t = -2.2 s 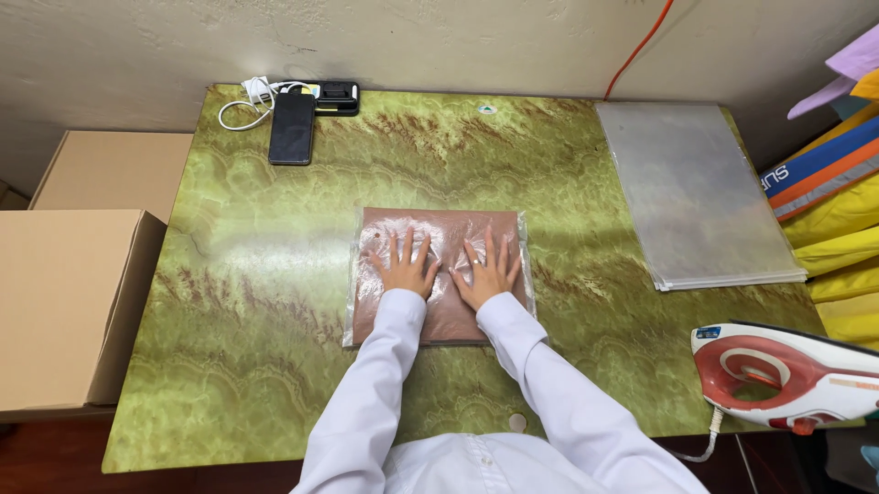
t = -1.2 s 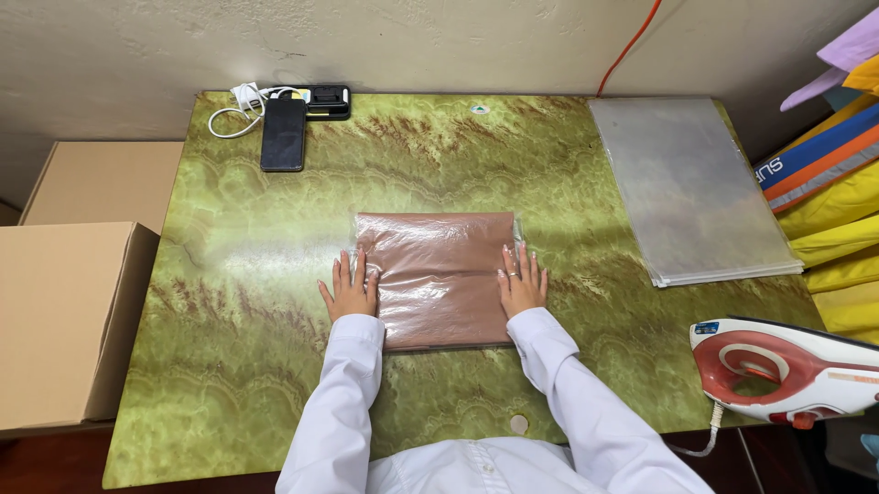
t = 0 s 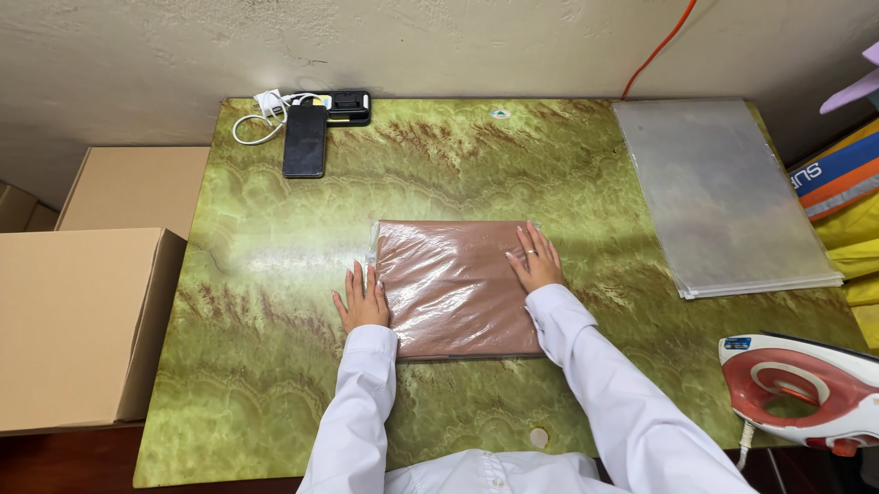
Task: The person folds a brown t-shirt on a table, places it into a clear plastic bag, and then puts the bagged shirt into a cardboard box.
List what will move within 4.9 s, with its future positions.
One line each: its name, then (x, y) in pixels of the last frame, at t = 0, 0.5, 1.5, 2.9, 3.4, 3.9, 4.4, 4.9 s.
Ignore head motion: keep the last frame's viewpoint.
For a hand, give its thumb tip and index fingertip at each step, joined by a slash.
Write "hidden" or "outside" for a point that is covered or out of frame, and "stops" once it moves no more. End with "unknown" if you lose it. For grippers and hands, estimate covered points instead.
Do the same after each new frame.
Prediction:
brown t-shirt in clear plastic bag: (457, 288) (457, 290) (457, 292) (368, 299) (326, 309) (309, 318) stops
left hand: (380, 286)/(372, 267) (478, 256)/(471, 232) (386, 261)/(374, 243) (271, 390)/(257, 376) outside/(195, 485) outside outside outside
right hand: (507, 257)/(518, 229) (529, 268)/(535, 244) (528, 270)/(538, 245) (438, 312)/(446, 282) (395, 320)/(398, 282) (420, 299)/(416, 291) (303, 357)/(302, 347) (237, 337)/(235, 329)

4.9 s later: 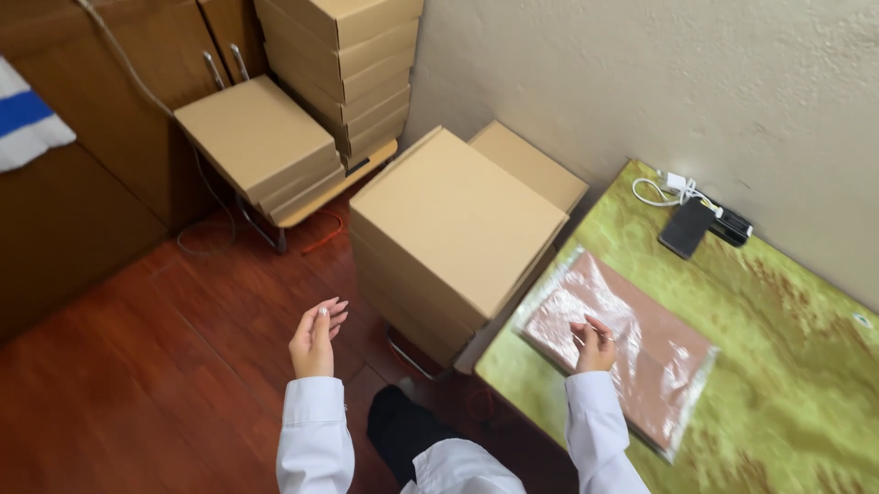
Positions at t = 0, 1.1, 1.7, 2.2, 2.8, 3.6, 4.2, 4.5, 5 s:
cardboard box with hinged lid: (530, 167) (530, 167) (530, 167) (506, 175) (461, 78) (499, 37) (592, 286) (736, 385) (874, 454)
left hand: (323, 310)/(336, 301) (392, 112)/(398, 115) (457, 161)/(450, 163) (454, 172)/(445, 179) (408, 86)/(401, 90) (388, 51)/(390, 68) (483, 216)/(481, 226) (597, 285)/(606, 279) (719, 354)/(702, 341)
right hand: (586, 327)/(589, 320) (533, 217)/(542, 208) (532, 191)/(551, 188) (530, 191)/(552, 190) (534, 204)/(554, 207) (543, 195)/(571, 195) (593, 449)/(583, 451) outside outside

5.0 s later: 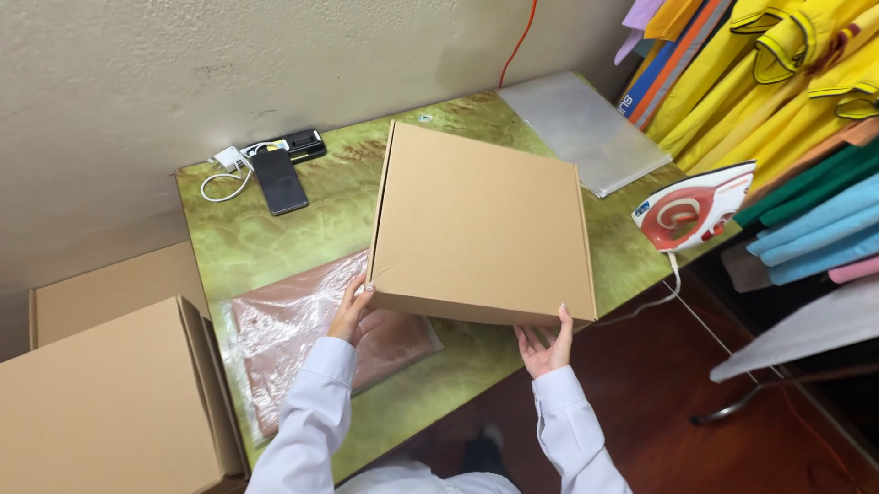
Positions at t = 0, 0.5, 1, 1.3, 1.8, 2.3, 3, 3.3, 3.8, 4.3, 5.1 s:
cardboard box with hinged lid: (483, 226) (496, 208) (484, 200) (477, 192) (511, 184) (520, 164) (497, 165) (486, 162) (474, 155) (473, 148) (473, 148)
left hand: (372, 286)/(366, 275) (438, 259)/(415, 271) (447, 256)/(428, 279) (435, 276)/(431, 281) (447, 180)/(451, 196) (437, 28)/(427, 50) (399, 27)/(403, 40) (398, 34)/(387, 36) (391, 66)/(376, 58) (430, 65)/(429, 60) (343, 360)/(347, 369)
right hand: (564, 307)/(543, 326) (583, 247)/(566, 274) (574, 227)/(558, 258) (562, 229)/(560, 237) (602, 142)/(601, 152) (603, 3)/(586, 26) outside/(563, 13) outside (569, 51)/(569, 29) (608, 19)/(604, 9) (512, 220)/(510, 233)

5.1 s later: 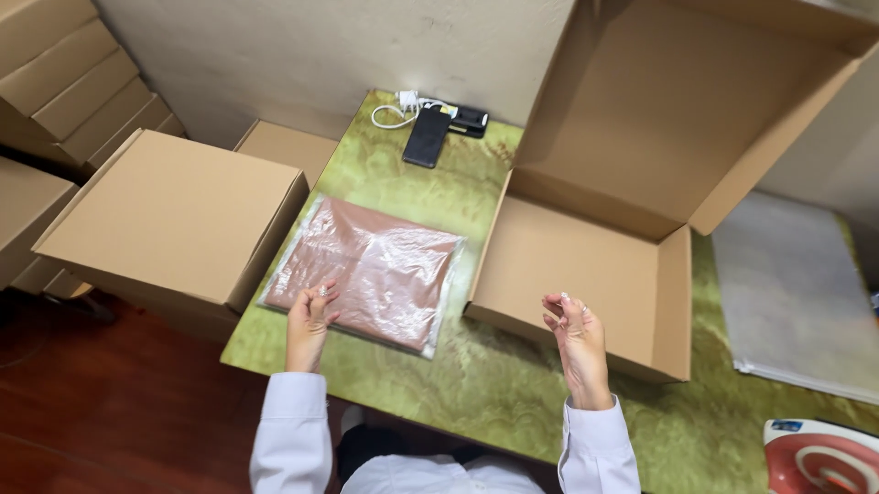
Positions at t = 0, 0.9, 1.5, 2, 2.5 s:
brown t-shirt in clear plastic bag: (368, 272) (381, 280) (385, 267) (539, 273) (572, 271)
left hand: (325, 291)/(325, 301) (302, 262)/(291, 256) (306, 232)/(306, 241) (462, 219)/(461, 228) (514, 225)/(510, 231)
right hand: (565, 297)/(553, 307) (429, 306)/(456, 311) (457, 268)/(452, 272) (640, 289)/(636, 296) (671, 280)/(671, 286)

